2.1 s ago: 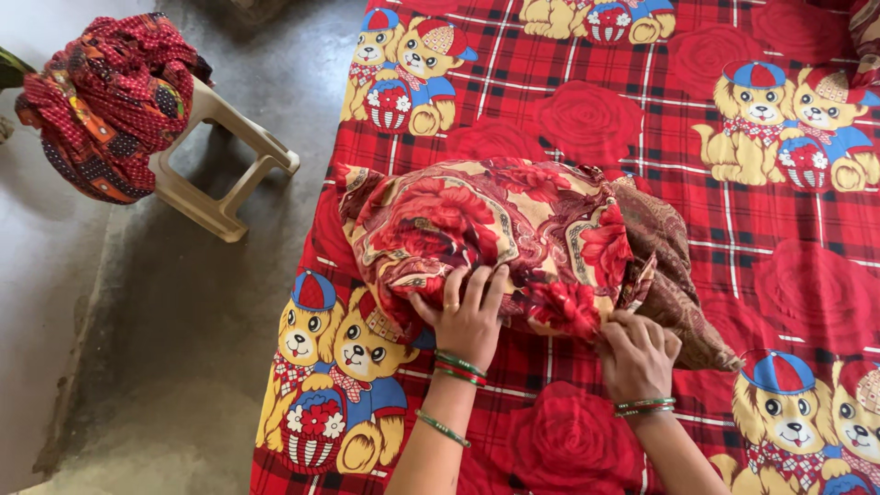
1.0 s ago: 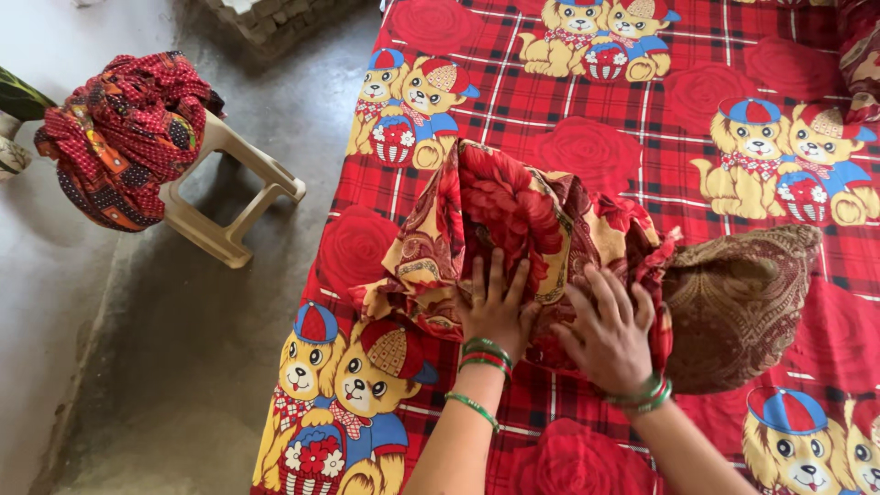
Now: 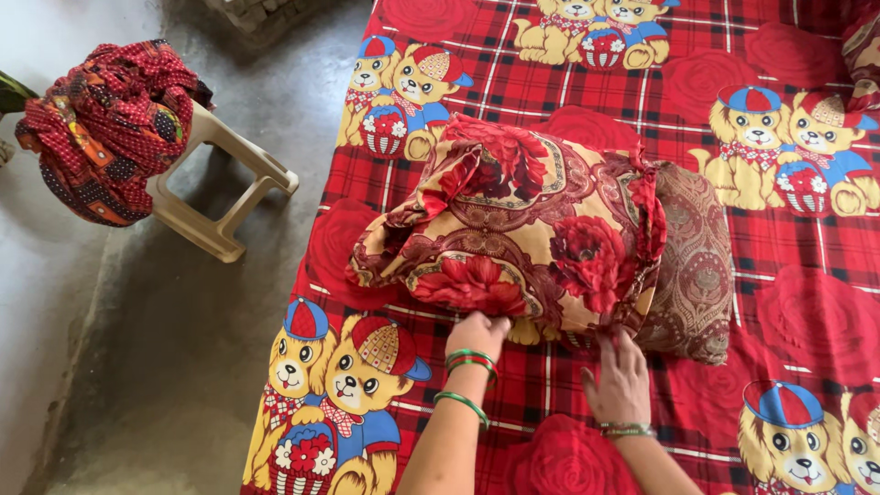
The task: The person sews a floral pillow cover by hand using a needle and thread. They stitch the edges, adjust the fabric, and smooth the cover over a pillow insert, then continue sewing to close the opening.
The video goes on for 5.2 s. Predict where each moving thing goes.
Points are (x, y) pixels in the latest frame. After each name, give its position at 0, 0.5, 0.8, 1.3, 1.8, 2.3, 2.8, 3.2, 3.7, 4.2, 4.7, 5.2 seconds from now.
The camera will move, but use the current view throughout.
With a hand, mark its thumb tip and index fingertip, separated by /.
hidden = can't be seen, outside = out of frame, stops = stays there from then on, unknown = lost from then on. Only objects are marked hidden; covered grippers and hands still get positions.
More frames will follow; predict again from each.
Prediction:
red and beige floral pillow cover: (516, 227) (515, 227) (512, 244) (584, 252) (464, 285) (473, 295) (479, 315) (511, 320) (497, 318) (552, 215) (505, 233) (523, 248)
brown paisley pillow insert: (687, 264) (684, 263) (683, 261) outside (624, 391) (665, 366) (619, 451) (635, 473) (644, 458) (675, 334) (576, 394) (592, 417)
left hand: (500, 321)/(487, 328) (481, 307)/(486, 318) (477, 341)/(485, 353) (510, 220)/(513, 253) (567, 334)/(542, 283) (581, 427)/(552, 397) (542, 471)/(526, 475) (566, 491)/(560, 482) (573, 457)/(492, 402) (514, 334)/(511, 315) (503, 365)/(491, 338) (530, 430)/(524, 421)
right hand: (583, 369)/(603, 334) (585, 322)/(575, 331) (584, 343)/(579, 353) (782, 281)/(757, 299) (617, 316)/(621, 311) (604, 382)/(598, 366) (618, 382)/(604, 359) (700, 410)/(691, 373) (651, 349)/(652, 321) (582, 425)/(576, 377) (592, 374)/(602, 326) (625, 356)/(618, 336)

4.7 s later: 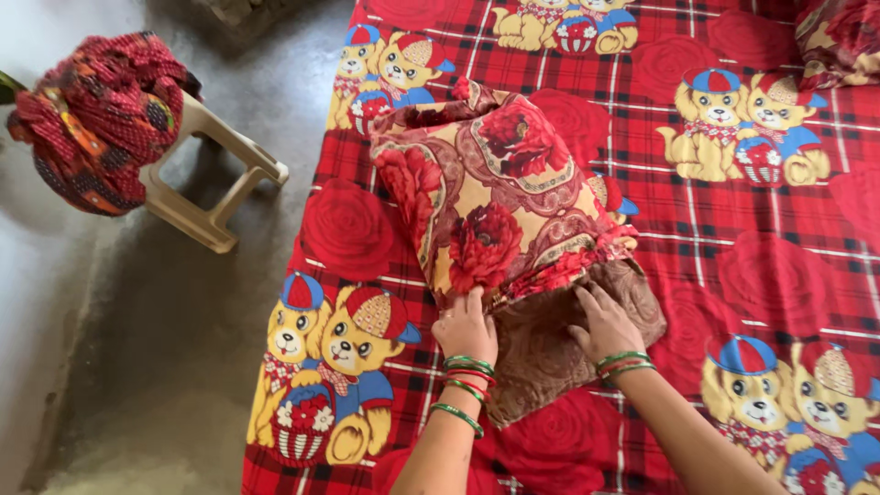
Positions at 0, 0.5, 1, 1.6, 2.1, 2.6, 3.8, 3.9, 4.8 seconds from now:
red and beige floral pillow cover: (492, 199) (509, 214) (519, 222) (530, 231) (527, 234) (533, 241) (524, 243) (523, 242) (521, 224)
brown paisley pillow insert: (557, 344) (572, 364) (565, 366) (573, 384) (573, 382) (574, 385) (575, 386) (574, 385) (575, 361)
left hand: (491, 320)/(480, 295) (516, 379)/(510, 371) (486, 376)/(471, 384) (486, 370)/(480, 363) (495, 386)/(483, 379) (503, 414)/(501, 397) (543, 371)/(531, 276) (539, 369)/(532, 275) (540, 271)/(545, 244)
right hand: (572, 326)/(581, 283) (602, 310)/(595, 292) (627, 288)/(622, 273) (658, 357)/(670, 331) (653, 336)/(654, 332) (628, 332)/(642, 312) (619, 330)/(638, 305) (620, 337)/(641, 305) (595, 327)/(606, 280)

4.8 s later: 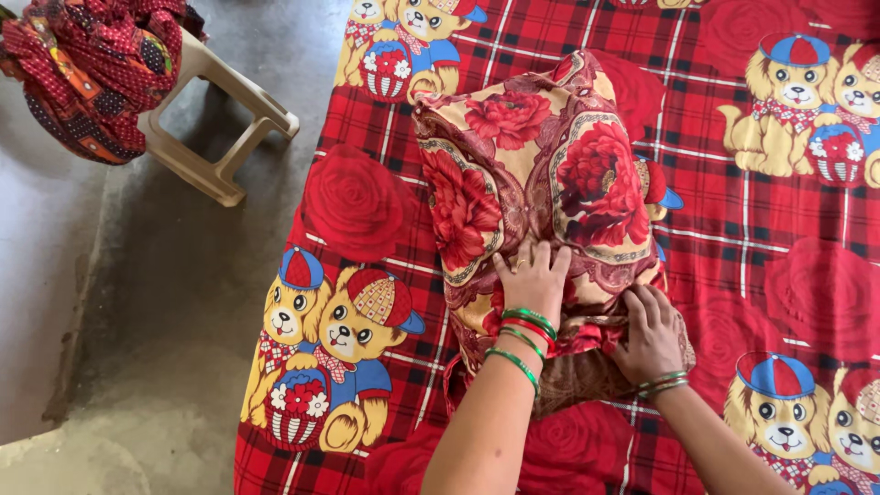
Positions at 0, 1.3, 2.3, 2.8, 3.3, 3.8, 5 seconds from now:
red and beige floral pillow cover: (536, 220) (542, 228) (532, 249) (531, 251) (536, 244) (538, 251) (473, 314)
brown paisley pillow insert: (584, 378) (590, 388) (557, 414) (612, 389) (640, 371) (623, 430) (650, 318)
left hand: (553, 276)/(562, 246) (547, 380)/(537, 304) (498, 345)/(489, 344) (442, 243)/(430, 246) (448, 234)/(440, 246) (465, 283)/(449, 293) (444, 381)/(443, 387)
right hand: (610, 339)/(627, 290) (617, 323)/(622, 290) (608, 393)/(596, 354) (482, 355)/(478, 349) (459, 322)/(448, 339) (555, 331)/(542, 355) (611, 421)/(605, 406)

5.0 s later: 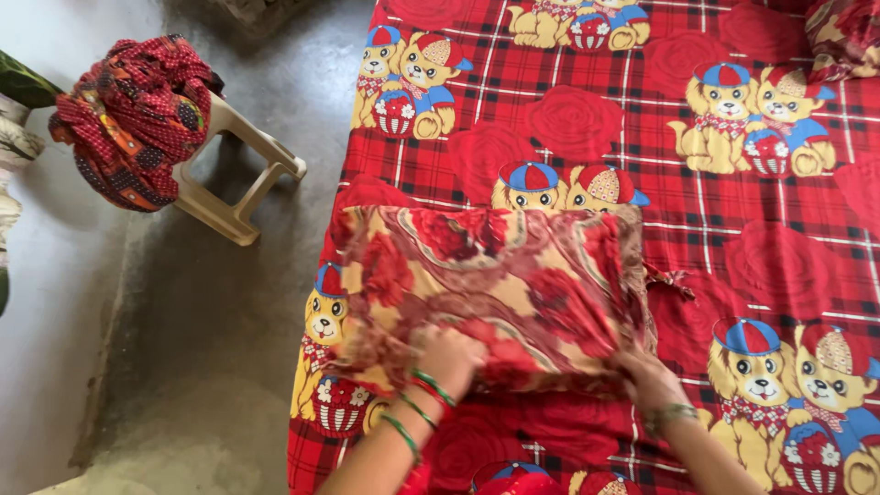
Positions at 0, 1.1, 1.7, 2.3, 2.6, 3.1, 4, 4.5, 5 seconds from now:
red and beige floral pillow cover: (488, 296) (498, 301) (506, 303) (474, 297) (487, 308) (505, 314) (589, 294) (578, 338) (606, 336)
brown paisley pillow insert: (635, 282) (652, 352) (648, 353) hidden hidden hidden outside (710, 258) (714, 263)
left hand: (470, 352)/(469, 358) (522, 263)/(505, 220) (525, 239)/(507, 206) (590, 309)/(582, 257) (607, 291)/(611, 252) (668, 247)/(690, 197) (480, 165)/(457, 129) (500, 266)/(462, 246) (529, 267)/(510, 255)
right hand: (614, 377)/(607, 365) (603, 228)/(610, 211) (639, 248)/(652, 249) (589, 308)/(616, 266) (607, 319)/(661, 271) (636, 330)/(715, 292) (741, 281)/(725, 253) (706, 312)/(751, 277) (850, 298)/(821, 284)

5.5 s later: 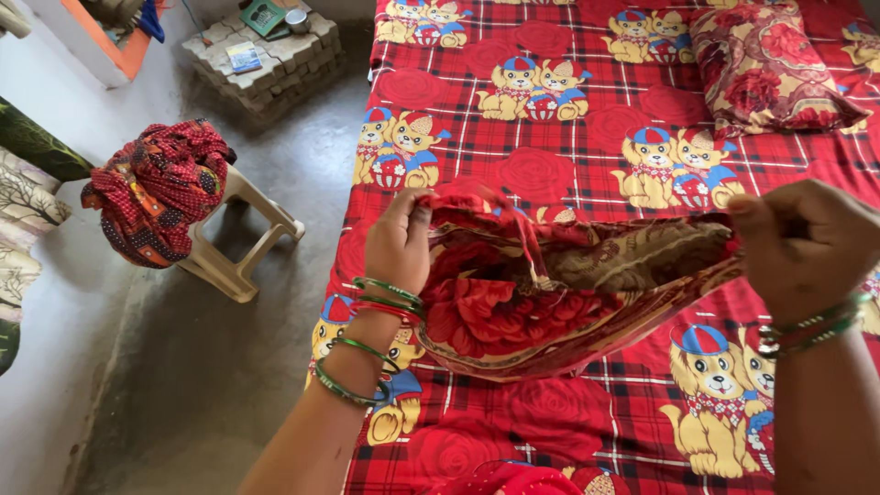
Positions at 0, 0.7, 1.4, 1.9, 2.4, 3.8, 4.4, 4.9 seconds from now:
red and beige floral pillow cover: (550, 309) (521, 352) (522, 346) (541, 334) (545, 338) (556, 336) stops
brown paisley pillow insert: (633, 257) (636, 353) (624, 314) (640, 287) hidden hidden hidden hidden
left hand: (426, 202)/(429, 198) (466, 183)/(474, 184) (511, 234)/(536, 206) (530, 222)/(536, 199) (520, 195)/(512, 194) (515, 191)/(523, 197) (480, 200)/(480, 206) (480, 197)/(487, 217)
right hand: (738, 202)/(754, 222) (529, 251)/(526, 262) (514, 236)/(510, 229) (564, 183)/(561, 203) (547, 220)/(543, 198) (549, 224)/(552, 234) (561, 273)/(567, 273) (554, 291)/(558, 283)

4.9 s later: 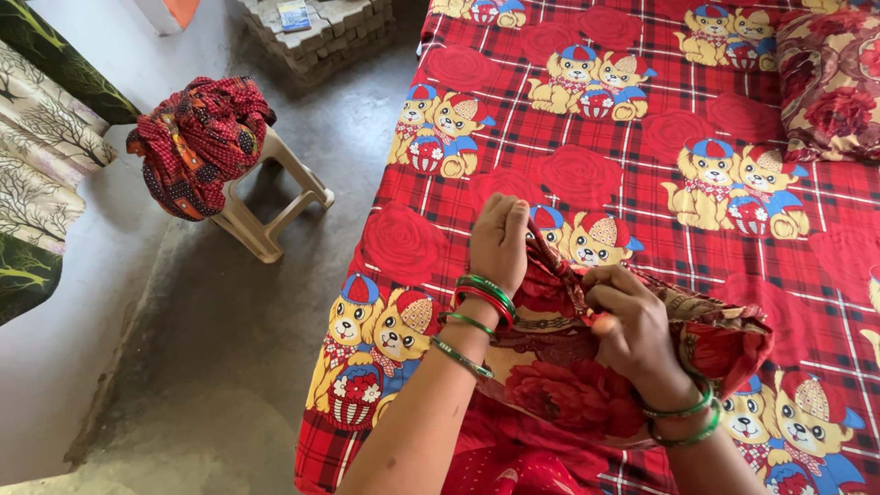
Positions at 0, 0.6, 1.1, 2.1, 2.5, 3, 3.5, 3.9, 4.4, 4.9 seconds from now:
red and beige floral pillow cover: (584, 357) (588, 354) (579, 352) (580, 364) (580, 367) (582, 367) (579, 367) (578, 371) (577, 376) (572, 376)
left hand: (522, 196)/(526, 218) (509, 191)/(524, 218) (527, 205)/(544, 223) (566, 272)/(560, 262) (563, 292)/(557, 279) (555, 261)/(560, 239) (564, 250)/(561, 237) (566, 254)/(562, 248) (548, 239)/(557, 248) (508, 212)/(505, 226)
right hand: (590, 306)/(594, 297) (595, 273)/(594, 284) (622, 239)/(611, 230) (581, 266)/(571, 261) (583, 256)/(575, 259) (569, 268)/(562, 260) (565, 276)/(552, 253) (562, 274)/(573, 259) (568, 271)/(573, 270) (545, 291)/(556, 290)

